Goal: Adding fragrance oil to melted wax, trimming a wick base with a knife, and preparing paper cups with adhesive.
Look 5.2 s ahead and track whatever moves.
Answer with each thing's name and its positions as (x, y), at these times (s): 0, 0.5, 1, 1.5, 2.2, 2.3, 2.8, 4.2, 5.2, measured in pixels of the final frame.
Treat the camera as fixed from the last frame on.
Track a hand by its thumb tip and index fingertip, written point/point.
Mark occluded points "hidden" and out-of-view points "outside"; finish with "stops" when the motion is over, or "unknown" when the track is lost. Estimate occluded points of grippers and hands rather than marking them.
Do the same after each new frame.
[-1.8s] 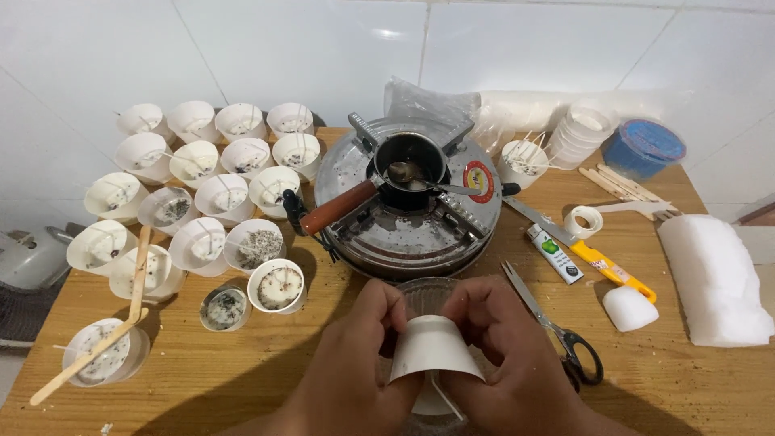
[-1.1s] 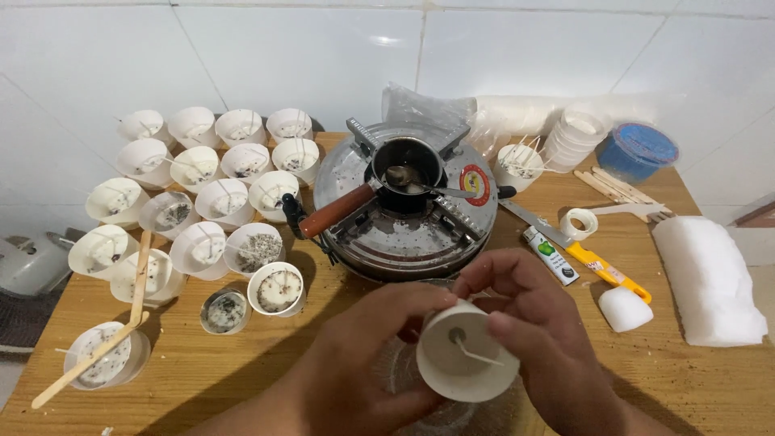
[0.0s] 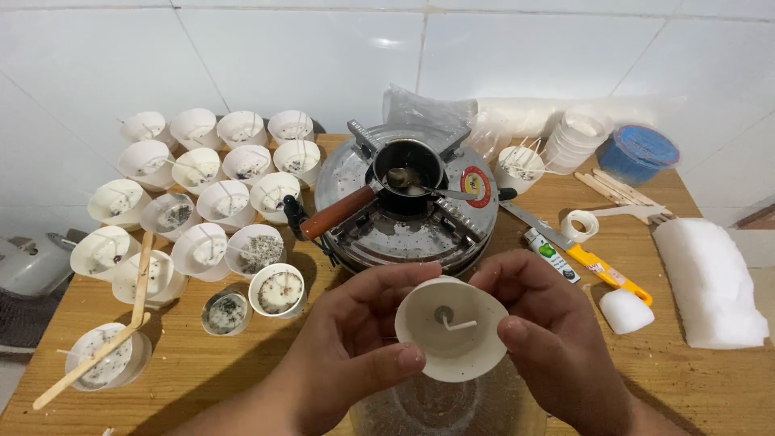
white paper cup with wick: (452, 328) (431, 334) (434, 344) (435, 360) (428, 349) (427, 352) (435, 365) (434, 356) (432, 352)
left hand: (419, 358)/(433, 276) (409, 349)/(435, 296) (420, 357)/(428, 302) (434, 384)/(434, 320) (413, 359)/(412, 306) (415, 362)/(415, 313) (431, 365)/(410, 363) (415, 369)/(402, 350) (415, 367)/(403, 343)
right hand: (501, 324)/(476, 290) (464, 347)/(442, 288) (444, 354)/(434, 294) (446, 368)/(439, 303) (434, 360)/(448, 294) (436, 358)/(441, 296) (414, 404)/(423, 311) (443, 362)/(448, 301) (444, 364)/(435, 315)

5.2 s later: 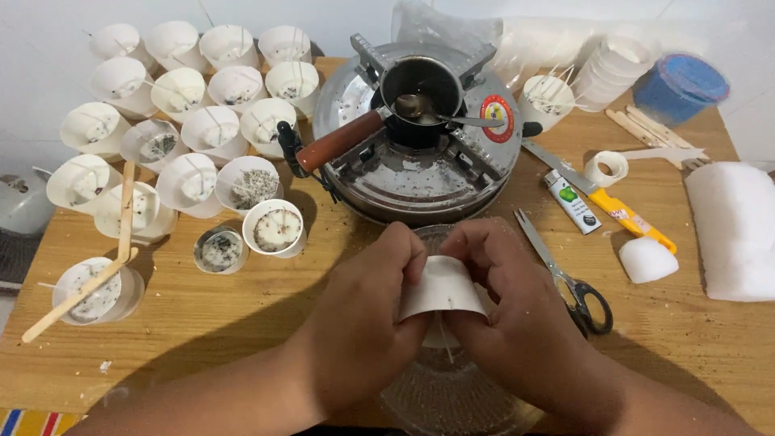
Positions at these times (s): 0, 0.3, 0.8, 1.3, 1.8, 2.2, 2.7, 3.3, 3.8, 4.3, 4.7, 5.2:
white paper cup with wick: (442, 294) (445, 293) (444, 286) (448, 298) (449, 284) (453, 297) (450, 276) (446, 286) (444, 292) (447, 282) (445, 290) (442, 294)
left hand: (423, 309)/(412, 284) (427, 310)/(413, 283) (430, 295)/(415, 277) (425, 315)/(422, 295) (424, 295)/(417, 273) (433, 299)/(424, 300) (427, 287)/(415, 260) (431, 300)/(413, 278) (423, 310)/(415, 287) (429, 290)/(411, 270) (429, 302)/(409, 280) (422, 310)/(412, 286)
right hand: (454, 307)/(447, 256) (454, 310)/(460, 260) (457, 300)/(460, 247) (460, 314)/(450, 268) (464, 296)/(464, 247) (461, 313)/(447, 266) (456, 282)/(468, 241) (461, 305)/(460, 256) (463, 305)/(454, 265) (451, 293)/(465, 247) (456, 307)/(463, 265) (460, 312)/(454, 276)

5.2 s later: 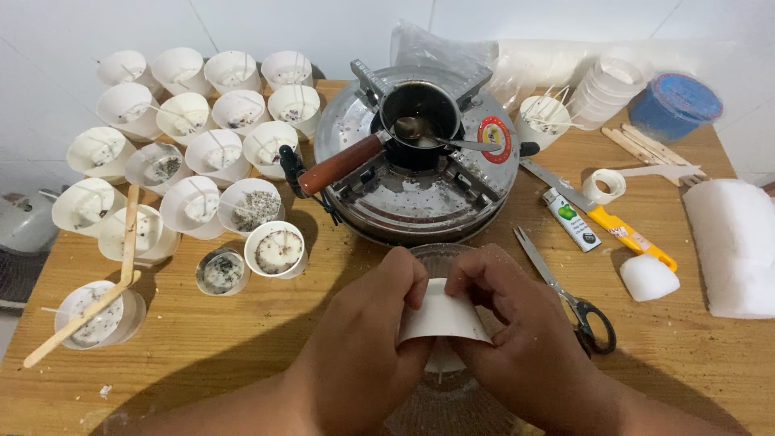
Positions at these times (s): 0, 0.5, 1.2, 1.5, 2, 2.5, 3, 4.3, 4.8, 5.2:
white paper cup with wick: (442, 316) (453, 301) (445, 310) (445, 319) (447, 313) (451, 307) (445, 306) (445, 313) (443, 310) (440, 321)
left hand: (422, 333)/(411, 309) (429, 323)/(409, 283) (427, 327)/(409, 300) (431, 343)/(414, 306) (426, 327)/(415, 306) (433, 332)/(427, 285) (421, 326)/(424, 284) (429, 327)/(413, 290) (428, 322)/(416, 286) (424, 339)/(416, 304)
right hand: (460, 333)/(454, 298) (460, 307)/(477, 272) (461, 324)/(462, 284) (455, 335)/(458, 293) (461, 324)/(469, 292) (461, 318)/(473, 274) (457, 319)/(470, 257) (452, 324)/(468, 278) (449, 317)/(458, 271) (447, 327)/(452, 289)

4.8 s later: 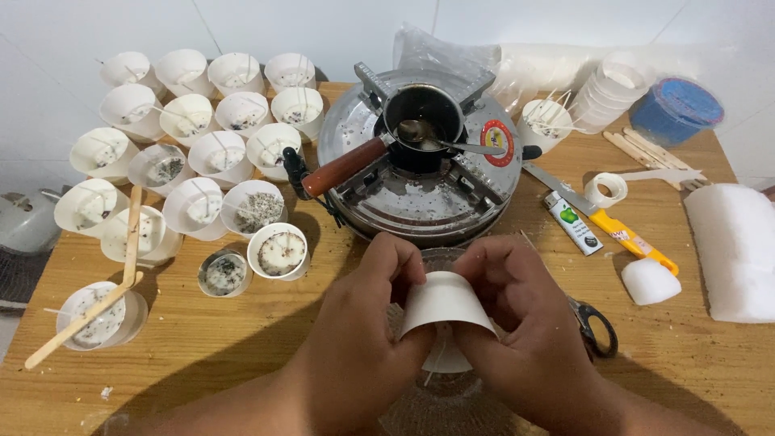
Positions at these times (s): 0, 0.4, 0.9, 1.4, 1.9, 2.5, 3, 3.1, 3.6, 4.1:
white paper cup with wick: (446, 312) (443, 323) (454, 308) (444, 313) (470, 298) (499, 302) (491, 305) (490, 305) (468, 303) (461, 305)
left hand: (431, 324)/(419, 288) (426, 341)/(419, 306) (431, 321)/(426, 281) (425, 328)/(424, 287) (455, 314)/(445, 244) (412, 297)/(421, 337) (397, 281)/(419, 301) (399, 284)/(420, 292) (429, 320)/(448, 259) (439, 320)/(454, 265)
right hand: (452, 320)/(461, 274) (449, 329)/(455, 292) (462, 314)/(482, 275) (459, 325)/(460, 281) (475, 289)/(496, 258) (502, 286)/(507, 240) (504, 273)/(492, 240) (503, 274)/(489, 242) (471, 287)/(469, 251) (475, 304)/(464, 251)

